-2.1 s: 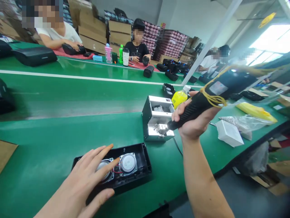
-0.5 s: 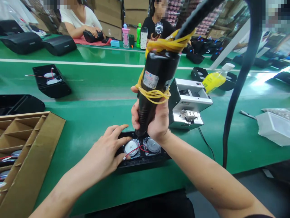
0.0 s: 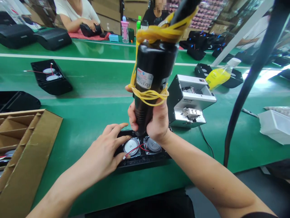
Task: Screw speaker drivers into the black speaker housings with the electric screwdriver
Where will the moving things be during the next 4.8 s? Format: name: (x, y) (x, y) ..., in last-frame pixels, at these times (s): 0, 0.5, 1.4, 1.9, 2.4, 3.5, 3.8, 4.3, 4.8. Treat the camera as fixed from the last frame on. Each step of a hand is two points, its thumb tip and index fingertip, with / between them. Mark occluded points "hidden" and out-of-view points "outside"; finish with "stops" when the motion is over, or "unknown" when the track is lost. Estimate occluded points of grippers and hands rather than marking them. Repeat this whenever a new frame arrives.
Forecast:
black electric screwdriver with yellow bands: (150, 88) (139, 94) outside outside hidden (114, 83) (115, 84) (108, 96) (116, 103)
left hand: (125, 150)/(131, 141) (123, 150)/(132, 140) (124, 148)/(130, 139) (124, 149)/(128, 138) (117, 143)/(119, 128) (127, 152)/(124, 134) (127, 153)/(125, 132) (124, 150)/(123, 136) (123, 152)/(123, 133)
right hand: (158, 91)/(137, 107) (147, 106)/(132, 116) unknown

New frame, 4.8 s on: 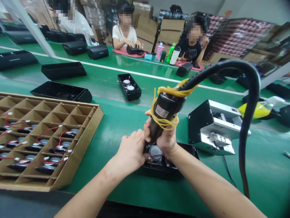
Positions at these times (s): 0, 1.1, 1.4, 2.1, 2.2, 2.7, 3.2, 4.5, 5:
black electric screwdriver with yellow bands: (162, 115) (175, 117) (214, 119) outside outside outside outside (282, 169) outside
black speaker housing with two drivers: (165, 159) (164, 151) (166, 156) (161, 153) (162, 153) (160, 152) (163, 154) (163, 154) (166, 155)
left hand: (146, 156)/(148, 139) (145, 163)/(147, 139) (144, 160)/(146, 133) (156, 158)/(170, 153) (157, 158)/(172, 152) (158, 161)/(176, 152) (165, 166)/(178, 155) (170, 169)/(179, 155) (171, 171)/(176, 155)
right hand: (173, 120)/(147, 115) (195, 114)/(164, 102) unknown

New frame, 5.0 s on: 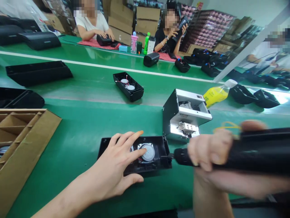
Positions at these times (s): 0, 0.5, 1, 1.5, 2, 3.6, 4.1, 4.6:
black electric screwdriver with yellow bands: (247, 153) (285, 123) outside (289, 118) (206, 160) hidden (165, 170) (279, 121)
left hand: (140, 171)/(145, 153) (135, 154)/(133, 162) (132, 153)/(128, 159) (127, 154)/(144, 151) (137, 173)/(145, 153) (138, 174)/(145, 153) (140, 172)/(145, 153) (127, 145)/(131, 142)

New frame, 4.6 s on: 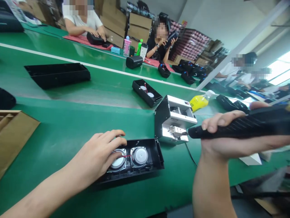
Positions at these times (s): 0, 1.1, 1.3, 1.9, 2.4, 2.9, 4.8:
black electric screwdriver with yellow bands: (245, 126) (213, 145) (202, 152) (168, 150) (161, 156) (157, 169) (237, 161)
left hand: (120, 149)/(124, 147) (109, 178)/(122, 155) (109, 178)/(122, 157) (111, 182)/(122, 158) (113, 182)/(122, 158) (113, 182)/(122, 159) (106, 179)/(115, 158)

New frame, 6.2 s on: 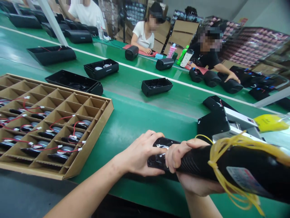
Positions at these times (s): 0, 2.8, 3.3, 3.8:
black speaker housing with two drivers: (172, 157) (180, 81) stops
black speaker housing: (157, 87) (170, 106) (167, 131) (162, 130)
left hand: (163, 174)/(167, 158) (156, 118)/(153, 113) (147, 145)/(144, 135) (39, 182)/(51, 165)

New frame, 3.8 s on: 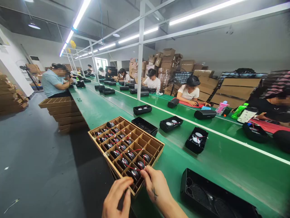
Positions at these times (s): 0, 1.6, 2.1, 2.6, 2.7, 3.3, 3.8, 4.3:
round speaker driver with red wire: (134, 174) hidden outside (199, 205) (202, 198) (203, 188) (199, 189) (200, 191)
round speaker driver with red wire: (141, 165) outside outside outside outside (230, 203) (227, 206) (226, 208)
right hand: (142, 170)/(143, 179) outside outside unknown

